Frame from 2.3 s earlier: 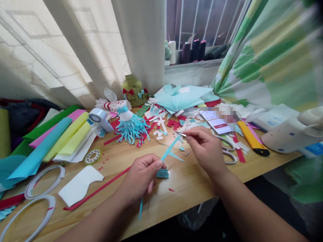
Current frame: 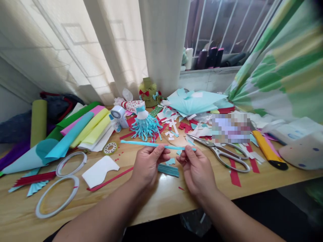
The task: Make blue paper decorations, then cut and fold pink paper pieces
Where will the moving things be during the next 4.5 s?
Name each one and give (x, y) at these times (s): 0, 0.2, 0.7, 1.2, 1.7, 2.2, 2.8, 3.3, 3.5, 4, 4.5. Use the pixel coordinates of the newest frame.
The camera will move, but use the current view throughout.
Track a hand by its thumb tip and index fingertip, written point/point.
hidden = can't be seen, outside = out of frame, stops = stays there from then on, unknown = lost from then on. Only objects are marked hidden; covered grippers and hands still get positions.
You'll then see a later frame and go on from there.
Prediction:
long narrow blue paper strip: (157, 145) (161, 147) (174, 161) (182, 171) (200, 179) (178, 167) (207, 154) (212, 146) (204, 148) (195, 153) (195, 152)
small pleated blue paper: (168, 170) (168, 170) (168, 170) (168, 170) (168, 170) (168, 170) (169, 172) (192, 176) (209, 183) (194, 173) (188, 171)
left hand: (166, 145)/(167, 148) (168, 147)/(169, 152) (178, 159)/(175, 169) (171, 151)/(168, 160) (154, 134)/(155, 140) (180, 160)/(174, 168) (162, 172)/(167, 166) (178, 172)/(179, 176) (195, 178)/(195, 180) (189, 173)/(189, 175) (189, 176)/(188, 177)
right hand: (187, 146)/(187, 152) (189, 147)/(183, 149) (175, 167)/(182, 177) (183, 176)/(191, 185) (200, 185)/(209, 197) (179, 174)/(183, 185) (204, 156)/(204, 160) (207, 153)/(208, 156) (198, 157)/(200, 158) (190, 163)/(194, 166) (189, 164)/(193, 170)

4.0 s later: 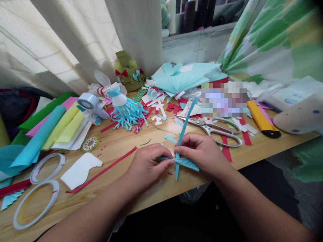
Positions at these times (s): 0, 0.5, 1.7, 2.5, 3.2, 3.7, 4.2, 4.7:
long narrow blue paper strip: (181, 138) (180, 136) (179, 134) (163, 139) (166, 132) (159, 134) (157, 132) (160, 125)
small pleated blue paper: (178, 161) (171, 160) (175, 155) (172, 149) (173, 165) (170, 156) (170, 155) (162, 153)
left hand: (175, 161)/(174, 163) (175, 163)/(174, 164) (174, 158)/(171, 166) (170, 152)/(167, 159) (177, 162)/(173, 165) (173, 157)/(167, 159) (174, 159)/(169, 162) (169, 157)/(170, 155)
right hand: (175, 149)/(180, 152) (174, 151)/(179, 156) (177, 156)/(177, 148) (182, 154)/(173, 151) (179, 164)/(174, 169) (173, 155)/(173, 157) (173, 155)/(175, 156) (173, 150)/(173, 154)

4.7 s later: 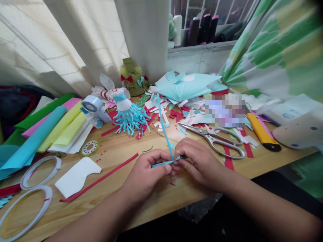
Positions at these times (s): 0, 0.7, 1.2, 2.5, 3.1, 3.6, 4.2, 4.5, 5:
long narrow blue paper strip: (165, 132) (173, 116) (178, 118) (208, 131) (164, 131) (158, 128) (226, 150) (189, 128) (183, 130)
small pleated blue paper: (168, 162) (162, 154) (164, 159) (162, 156) (168, 157) (162, 159) (169, 158) (162, 160) (170, 160)
left hand: (174, 167)/(175, 164) (167, 155)/(171, 156) (168, 161)/(174, 156) (170, 157)/(172, 152) (171, 158)/(169, 161) (170, 160)/(169, 163) (171, 157)/(171, 160) (171, 158)/(170, 162) (170, 159)/(168, 163)
right hand: (178, 160)/(178, 164) (173, 154)/(170, 156) (173, 157)/(172, 156) (177, 158)/(172, 158) (177, 162)/(172, 165) (174, 156)/(171, 157) (177, 160)/(172, 162) (176, 158)/(171, 161) (175, 157)/(177, 148)

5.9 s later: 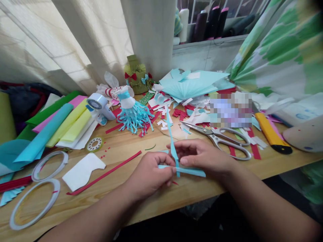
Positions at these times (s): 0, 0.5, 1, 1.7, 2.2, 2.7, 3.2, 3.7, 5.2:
long narrow blue paper strip: (171, 138) (191, 143) (184, 130) (176, 129) (135, 154) outside hidden (133, 126) (31, 173)
small pleated blue paper: (181, 170) (183, 177) (168, 166) (178, 174) (157, 197) outside outside (156, 143) (136, 135)
smaller white double-sided tape roll: (50, 166) (50, 166) (50, 166) (50, 166) (50, 166) (73, 159) (98, 151) (169, 164) (144, 146)
large silver scissors: (216, 136) (216, 136) (216, 136) (216, 136) (216, 136) (216, 136) (216, 136) (216, 136) (206, 179)
left hand: (177, 170)/(175, 174) (177, 176)/(177, 180) (175, 168)/(173, 172) (181, 174)/(179, 180) (154, 208)/(149, 209) outside outside (156, 149)/(161, 142) (130, 149)/(130, 148)
right hand: (179, 164)/(169, 151) (181, 151)/(181, 157) (176, 168)/(178, 167) (181, 170)/(183, 170) (146, 177)/(144, 172) unknown

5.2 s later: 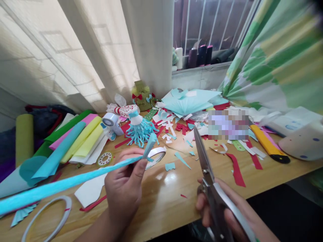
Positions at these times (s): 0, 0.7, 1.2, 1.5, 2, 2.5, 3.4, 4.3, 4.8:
long narrow blue paper strip: (76, 179) (96, 206) (93, 214) (79, 140) (136, 136) (147, 145) (143, 144) (135, 143) (139, 145)
small pleated blue paper: (148, 148) (159, 159) (160, 164) (153, 148) (166, 160) (161, 167) (163, 157) (160, 159) (163, 156)
smaller white double-sided tape roll: (153, 158) (156, 163) (158, 167) (159, 170) (168, 190) stops
large silver scissors: (212, 188) (203, 206) (204, 208) (220, 200) (221, 228) (223, 241) (197, 156) (200, 150) (200, 150)
left hand: (144, 160)/(145, 159) (150, 171)/(152, 172) (149, 177)/(152, 179) (152, 160)/(150, 166) (165, 164)/(166, 164) (163, 173)/(170, 164) (164, 161)/(166, 155) (162, 159)/(163, 153) (165, 161)/(164, 166)
right hand: (221, 212)/(199, 184) (200, 237)/(190, 197) (198, 237)/(193, 195) (214, 223)/(211, 191) outside/(204, 224) outside/(207, 239) (205, 160)/(199, 149) (177, 155)/(171, 154) (176, 159)/(180, 164)

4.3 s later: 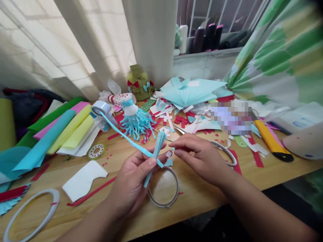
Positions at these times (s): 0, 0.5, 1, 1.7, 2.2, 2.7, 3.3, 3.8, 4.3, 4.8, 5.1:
long narrow blue paper strip: (126, 138) (133, 139) (136, 136) (122, 144) (124, 145) (123, 141) (118, 142) (122, 147) (86, 154) (118, 143) (135, 145)
small pleated blue paper: (155, 156) (159, 152) (165, 156) (154, 154) (158, 155) (158, 155) (159, 151) (160, 155) (168, 155) (164, 158) (163, 160)
left hand: (158, 157)/(160, 149) (161, 159)/(159, 164) (166, 163)/(163, 169) (153, 155)/(155, 160) (155, 159)/(157, 163) (156, 158)/(158, 160) (154, 159)/(154, 163) (157, 161)/(156, 167) (160, 165)/(161, 164) (160, 163)/(160, 164) (161, 163)/(161, 164)
right hand: (175, 152)/(168, 150) (174, 157)/(178, 162) (169, 161)/(169, 166) (160, 157)/(165, 160) (160, 157)/(165, 157) (161, 158)/(167, 149) (162, 165)/(163, 170) (161, 163)/(162, 168) (165, 165)/(162, 167) (165, 163)/(163, 166) (168, 162)/(167, 169)

